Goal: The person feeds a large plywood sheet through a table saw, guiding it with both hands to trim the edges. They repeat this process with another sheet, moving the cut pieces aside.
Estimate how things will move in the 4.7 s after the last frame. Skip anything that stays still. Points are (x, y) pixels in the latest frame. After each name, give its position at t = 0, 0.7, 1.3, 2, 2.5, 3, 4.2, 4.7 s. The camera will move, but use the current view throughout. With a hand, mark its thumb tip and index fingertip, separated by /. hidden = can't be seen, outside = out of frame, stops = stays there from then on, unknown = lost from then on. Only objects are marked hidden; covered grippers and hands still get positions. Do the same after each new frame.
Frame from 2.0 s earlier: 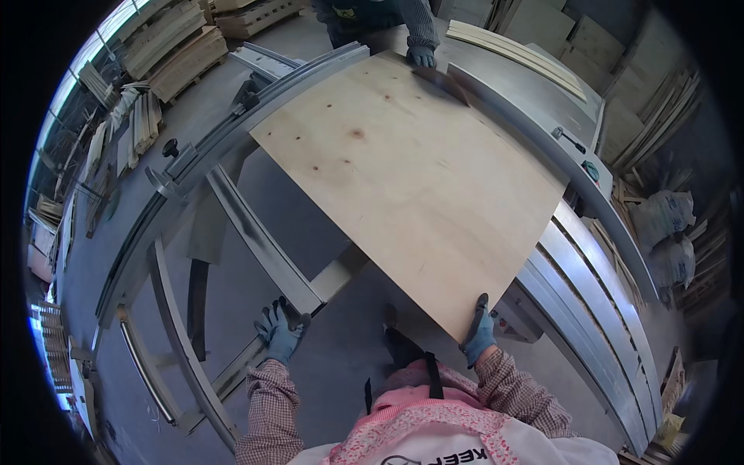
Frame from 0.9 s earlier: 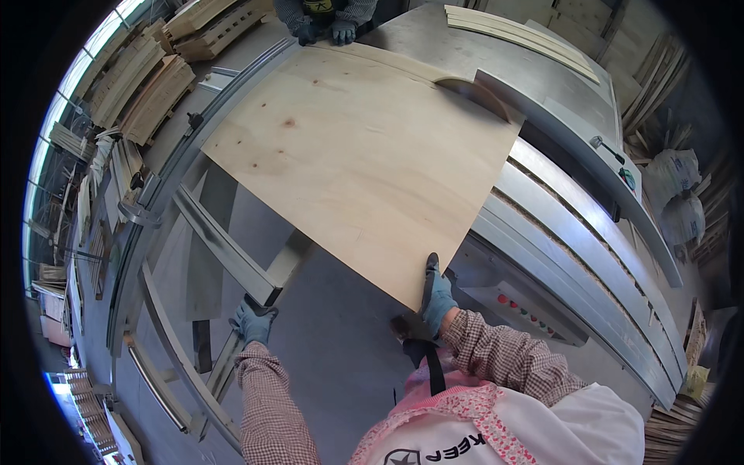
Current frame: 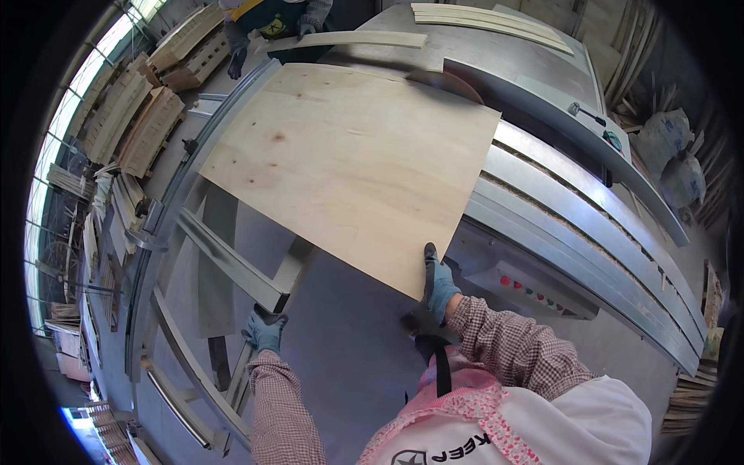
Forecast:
large plywood sheet: (355, 163) (352, 164) (359, 163) (366, 175) (381, 210) (377, 207) (378, 201) (374, 164)
metal sliding saw carriage with support frame: (291, 267) (296, 269) (292, 267) (287, 271) (285, 284) (295, 287) (291, 305) (313, 270)
left hand: (286, 320)/(255, 309) (292, 323)/(255, 309) (288, 321)/(252, 310) (288, 318)/(253, 306) (289, 319)/(255, 307) (288, 320)/(260, 307) (282, 280)/(271, 270) (306, 229)/(292, 225)
right hand: (428, 243)/(419, 253) (431, 244)/(429, 253) (427, 243)/(425, 251) (438, 270)/(430, 274) (495, 320)/(481, 318) (502, 312)/(493, 312) (508, 312)/(500, 315) (515, 260)/(505, 269)

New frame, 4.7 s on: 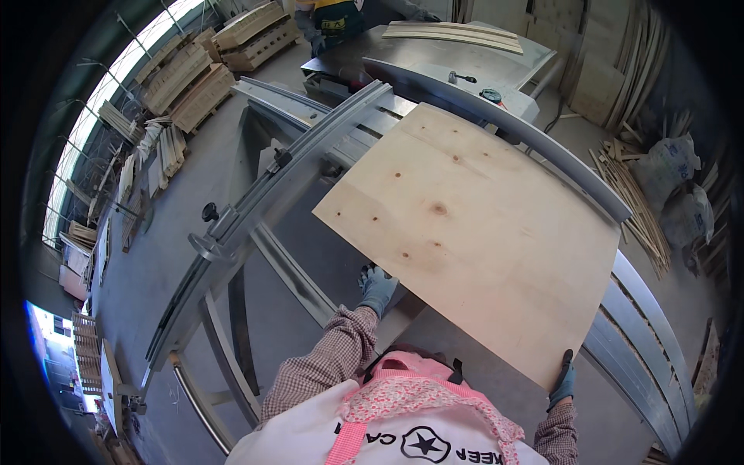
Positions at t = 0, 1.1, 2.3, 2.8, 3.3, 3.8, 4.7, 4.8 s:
large plywood sheet: (479, 232) (457, 192) (454, 204) (462, 209) (473, 212) (474, 218) (481, 259) (483, 259)
metal sliding saw carriage with support frame: (395, 320) (398, 321) (407, 307) (403, 299) (393, 289) (388, 287) (390, 301) (392, 298)
left hand: (397, 279)/(380, 268) (367, 208)/(348, 219) (370, 201)/(359, 212) (407, 321)/(376, 295) (396, 320)/(367, 294) (388, 320)/(364, 293) (394, 327)/(373, 302) (397, 323)/(375, 299)
right hand: (571, 351)/(558, 352) (541, 319)/(526, 323) (532, 313)/(530, 310) (527, 306)/(525, 308) (519, 301)/(520, 309) (515, 300)/(513, 307) (550, 364)/(537, 357) (551, 365)/(538, 357)

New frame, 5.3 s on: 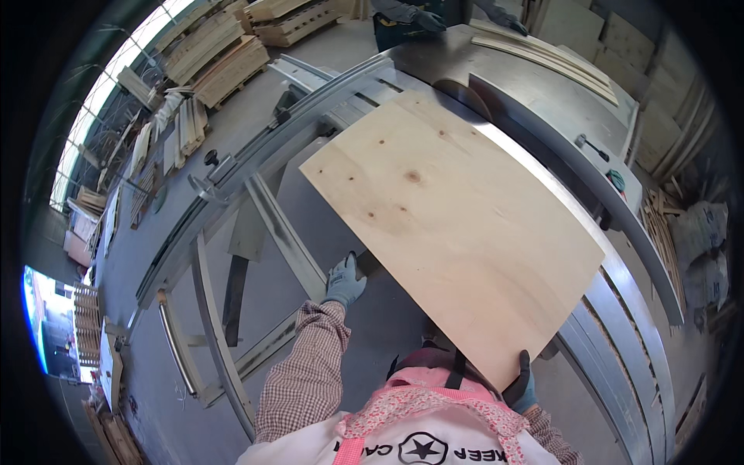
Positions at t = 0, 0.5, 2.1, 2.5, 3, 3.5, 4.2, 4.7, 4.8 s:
large plywood sheet: (456, 223) (456, 219) (448, 153) (448, 153) (447, 155) (451, 160) (468, 167) (471, 170) (467, 174)
metal sliding saw carriage with support frame: (366, 263) (371, 277) (398, 253) (402, 248) (408, 244) (395, 251) (381, 251) (387, 244) (388, 242)
left hand: (365, 278)/(350, 254) (377, 266)/(357, 243) (395, 183)/(365, 176) (395, 181)/(367, 175) (402, 174)/(372, 170) (385, 281)/(357, 247) (376, 279)/(353, 248) stops
right hand: (525, 353)/(509, 346) (528, 361)/(524, 357) (488, 299)/(493, 262) (494, 294)/(492, 257) (499, 294)/(497, 254) (493, 290)/(495, 249) (490, 283)/(489, 248) stops

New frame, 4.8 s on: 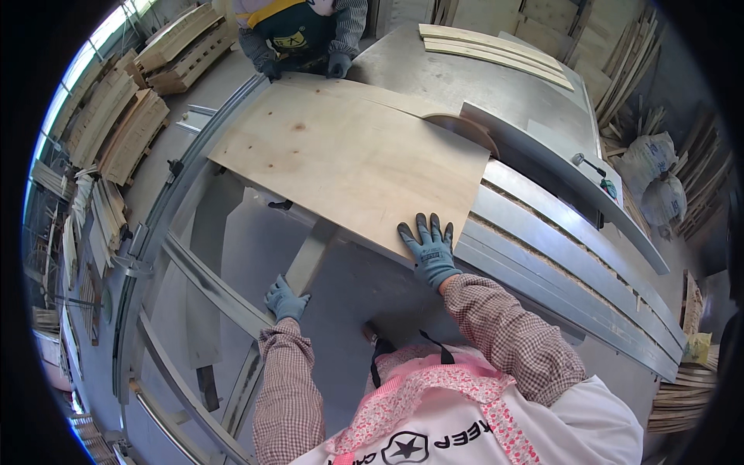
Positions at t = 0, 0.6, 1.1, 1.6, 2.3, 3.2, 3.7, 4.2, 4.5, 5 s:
large plywood sheet: (355, 166) (362, 200) (364, 198) (358, 199) (356, 198) (351, 162) (344, 145) (343, 141) (347, 141) (356, 138)
metal sliding saw carriage with support frame: (307, 259) (301, 269) (303, 270) (303, 278) (304, 279) (324, 262) (324, 262) (326, 254) (326, 251) (314, 262)
left hand: (308, 298)/(277, 277) (308, 296)/(280, 279) (309, 297)/(279, 277) (308, 296)/(279, 280) (307, 263)/(283, 256) (312, 206)/(286, 206) (305, 180)/(279, 181) (293, 176)/(270, 179) (293, 174)/(270, 177) (313, 279)/(275, 268)
right hand: (419, 259)/(403, 227) (451, 311)/(440, 280) (448, 317)/(445, 284) (455, 320)/(445, 289) (467, 323)/(452, 293) (447, 293)/(449, 256) (435, 262)/(437, 227) (418, 254)/(418, 220) (417, 250)/(418, 216) (414, 237)/(412, 203)

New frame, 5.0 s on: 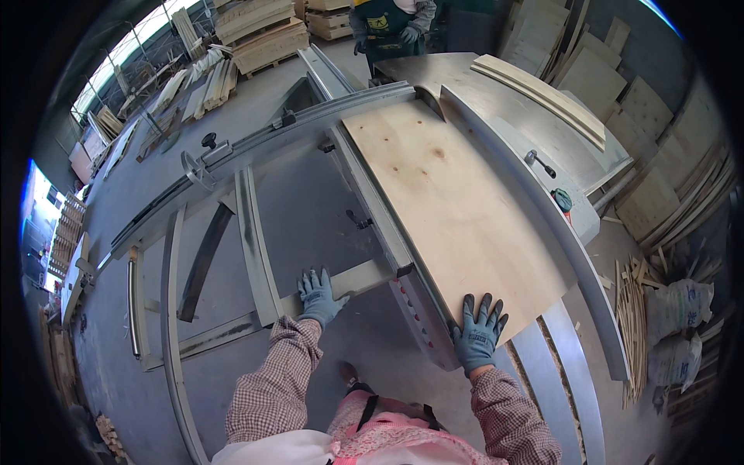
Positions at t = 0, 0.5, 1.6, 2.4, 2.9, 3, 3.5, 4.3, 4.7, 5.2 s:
large plywood sheet: (463, 207) hidden (464, 232) (455, 273) (449, 271) (449, 270) (455, 255) (464, 231) (466, 198) (461, 188)
metal sliding saw carriage with support frame: (358, 279) hidden (348, 270) (353, 280) (342, 284) (345, 284) (351, 290) (374, 288) stops

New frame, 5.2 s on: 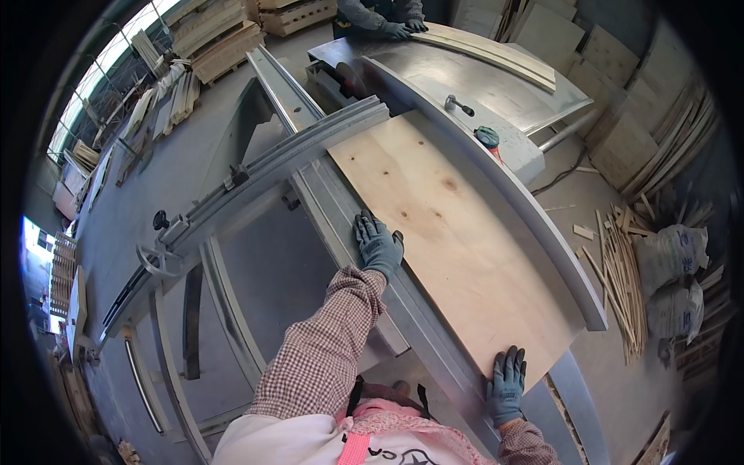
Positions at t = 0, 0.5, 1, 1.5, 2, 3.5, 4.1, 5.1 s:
large plywood sheet: (459, 235) (460, 236) (460, 246) (467, 253) (473, 270) (477, 324) (466, 317) (459, 306)
metal sliding saw carriage with support frame: (378, 346) (380, 344) (366, 347) (362, 337) (350, 333) (356, 335) (353, 341) (353, 356)
left hand: (397, 233)/(370, 214) (397, 229)/(370, 211) (383, 313)/(355, 282) (346, 364)/(313, 337) (341, 364)/(313, 340) (346, 361)/(319, 342) (340, 366)/(317, 341) (413, 331)/(393, 303)
right hand: (488, 380)/(502, 354) (486, 376)/(488, 353) (494, 365)/(495, 343) (491, 359)/(494, 339) (487, 360)/(490, 341) (493, 437)/(503, 422) (491, 438)/(499, 423) (490, 445)/(501, 426)

